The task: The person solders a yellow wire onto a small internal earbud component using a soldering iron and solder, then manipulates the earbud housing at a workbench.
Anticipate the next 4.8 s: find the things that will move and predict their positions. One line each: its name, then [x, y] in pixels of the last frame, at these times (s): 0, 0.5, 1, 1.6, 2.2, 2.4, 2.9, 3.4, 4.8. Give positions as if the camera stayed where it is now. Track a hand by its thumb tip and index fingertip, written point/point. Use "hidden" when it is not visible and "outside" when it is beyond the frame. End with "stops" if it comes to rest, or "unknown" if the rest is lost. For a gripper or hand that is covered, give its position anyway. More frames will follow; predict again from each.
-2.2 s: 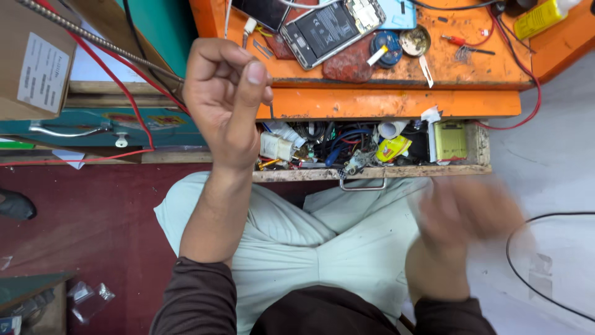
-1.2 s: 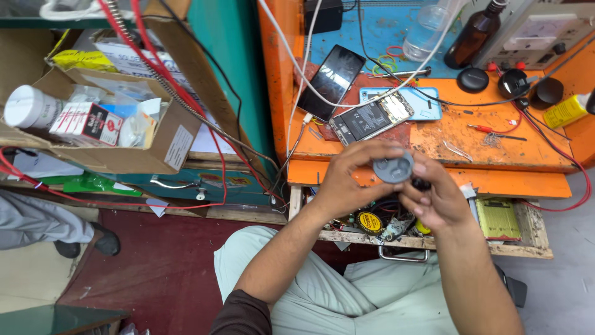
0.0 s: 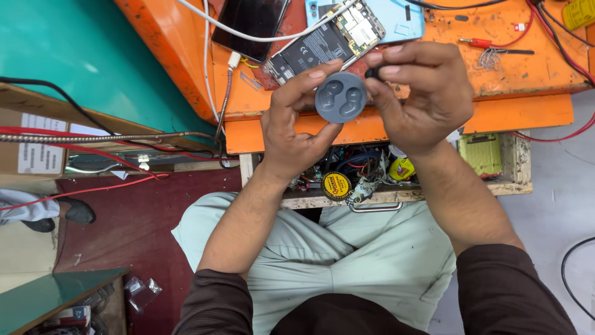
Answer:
round grey earbud charging case: [340, 98] [341, 98] [341, 96] [344, 97] [346, 102] [348, 106] [349, 101] [352, 111] [350, 110]
black earbud: [374, 74] [352, 107] [351, 106] [354, 107] [357, 113] [360, 115] [359, 111] [362, 119] [370, 121]
round flux tin with yellow label: [336, 185] [336, 185] [336, 185] [336, 185] [367, 159] [433, 67] [426, 61] stops
left hand: [347, 112]/[316, 75] [349, 115]/[317, 79] [348, 114]/[318, 78] [347, 111]/[320, 77] [349, 118]/[321, 86] [352, 121]/[324, 88] [349, 119]/[331, 84] [348, 124]/[347, 94] [343, 124]/[339, 97]
right hand: [373, 75]/[401, 66] [350, 106]/[360, 102] [347, 115]/[355, 102] [328, 217]/[336, 187] [380, 152]/[380, 143] [435, 67]/[451, 46] [354, 126]/[366, 100] [361, 114]/[374, 105] [355, 133]/[374, 118]

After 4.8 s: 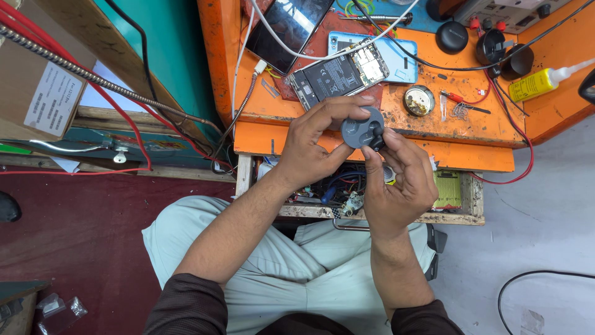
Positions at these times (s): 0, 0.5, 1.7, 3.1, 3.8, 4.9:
round grey earbud charging case: [363, 128] [363, 129] [365, 148] [446, 41] stops
black earbud: [375, 141] [375, 142] [367, 160] [447, 50] stops
black earbud: hidden hidden hidden hidden [514, 95] [352, 107]
left hand: [359, 138]/[365, 112] [358, 139]/[365, 112] [370, 158]/[381, 131] outside [260, 328]/[244, 301] [347, 115]/[349, 92]
right hand: [368, 147]/[387, 134] [368, 146]/[389, 134] [394, 161]/[386, 145] [504, 119]/[513, 111] [506, 103]/[529, 90] [361, 118]/[359, 99]

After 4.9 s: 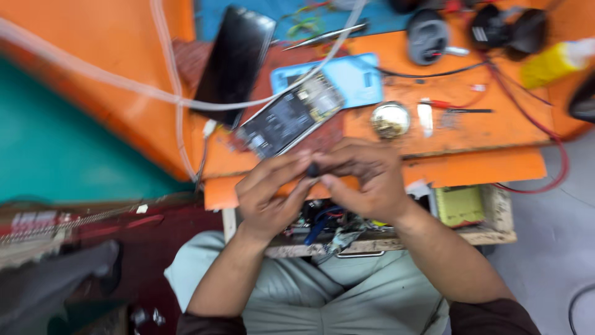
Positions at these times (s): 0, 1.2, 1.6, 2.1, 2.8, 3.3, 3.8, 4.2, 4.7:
black earbud: [313, 170] [309, 181] [306, 181] [307, 170] [304, 169] [309, 170] [307, 170] [305, 170] [310, 171]
thin metal blade: [425, 118] [425, 118] [424, 142] [351, 131] [332, 168] [323, 167] [320, 168] stops
left hand: [311, 177]/[303, 159] [312, 189]/[307, 171] [308, 189]/[302, 168] [308, 182]/[304, 162] [302, 179]/[299, 159] [305, 183]/[304, 162] [302, 181]/[302, 160] [300, 181]/[298, 164] [303, 182]/[303, 164]
right hand: [328, 178]/[320, 160] [410, 140]/[419, 127] [418, 183]/[419, 176] [357, 159]/[361, 162] [331, 165]/[335, 161] [320, 174]/[322, 171] [319, 176]/[320, 170] [316, 176]/[317, 176] [317, 179]/[313, 176]

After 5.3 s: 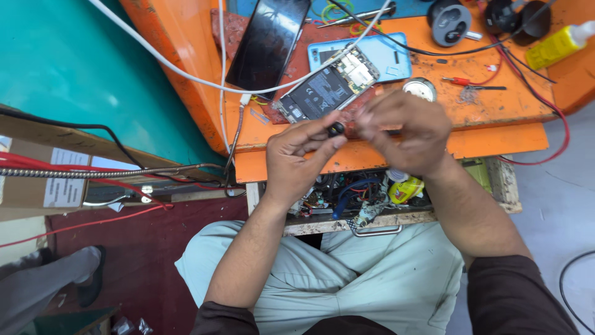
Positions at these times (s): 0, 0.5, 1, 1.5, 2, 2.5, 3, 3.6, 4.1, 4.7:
black earbud: [336, 128] [333, 128] [334, 128] [340, 133] [346, 143] [348, 149] [347, 138] [350, 143] [354, 126] [347, 129]
thin metal blade: [410, 108] [469, 85] stops
black smartphone: [268, 44] [268, 44] [268, 44] [268, 44] [268, 44] [268, 44] [268, 44] [268, 44] [264, 26] [276, 27]
tiny yellow earbud battery: hidden hidden hidden [333, 131] [337, 132] [341, 134] [345, 136] [346, 139] hidden hidden
left hand: [340, 144]/[338, 116] [338, 137]/[332, 118] [331, 138]/[334, 120] [333, 142]/[336, 120] [339, 149]/[346, 126] [345, 153]/[349, 139] [337, 148]/[341, 129] [337, 150]/[339, 134] [292, 42]/[261, 3] [285, 53]/[262, 17]
right hand: [357, 136]/[362, 129] [440, 81]/[455, 72] [340, 139]/[343, 123] [343, 141]/[355, 132] [346, 149]/[347, 137] [347, 149]/[353, 144] [347, 141]/[356, 134] [343, 145]/[353, 139] [359, 129]/[371, 127] [350, 133]/[362, 131]

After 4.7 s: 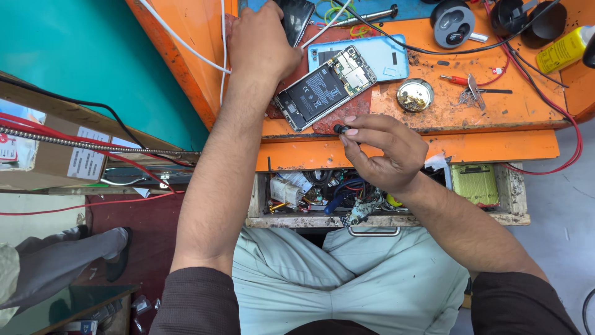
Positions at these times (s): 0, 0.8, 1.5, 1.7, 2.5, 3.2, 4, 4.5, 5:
black earbud: [341, 128] [342, 140] [337, 139] [339, 140] [336, 141] [333, 146] [335, 151] [338, 152] [331, 152]
black smartphone: [286, 26] [254, 63] stops
tiny yellow earbud battery: hidden hidden [334, 138] [335, 138] [341, 140] [347, 146] [342, 161] [348, 153] [343, 148]
left hand: [297, 51]/[277, 16] [339, 127]/[343, 117] [332, 147]/[338, 129] [332, 149]/[338, 132] [332, 150]/[336, 132] [330, 153]/[332, 135] [340, 162]/[333, 159] [335, 165]/[321, 156] [336, 158]/[329, 144]
right hand: [345, 133]/[355, 131] [343, 142]/[353, 135] [336, 147]/[344, 131] [333, 155]/[343, 135] [341, 145]/[346, 135] [352, 149]/[354, 135] [343, 170]/[356, 152] [360, 155]/[367, 142] [351, 152]/[355, 141]

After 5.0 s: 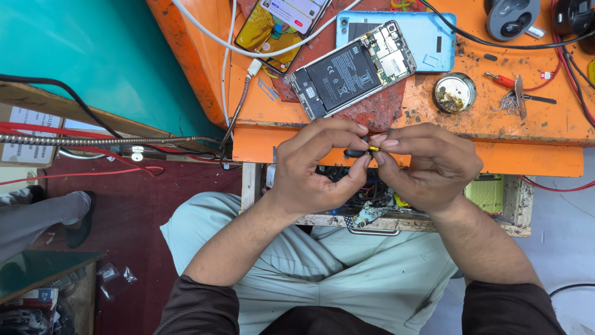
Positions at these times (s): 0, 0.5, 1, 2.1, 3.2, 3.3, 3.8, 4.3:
black earbud: [358, 152] [360, 141] [356, 151] [356, 149] [366, 147] [366, 147] [369, 153] [371, 155]
tiny yellow earbud battery: [374, 149] [366, 147] [366, 145] [374, 146] [372, 141] [373, 140] [395, 116] [413, 120]
left hand: [365, 160]/[361, 145] [361, 151]/[355, 142] [361, 151]/[357, 140] [359, 157]/[356, 145] [364, 151]/[363, 142] [364, 151]/[365, 141] [371, 156]/[370, 146] [372, 169]/[373, 142]
right hand: [379, 152]/[389, 141] [368, 147]/[376, 138] [371, 148]/[375, 137] [384, 148]/[381, 139] [380, 142]/[378, 135] [380, 141]/[381, 134] [400, 124]/[401, 112] [422, 127]/[418, 122]

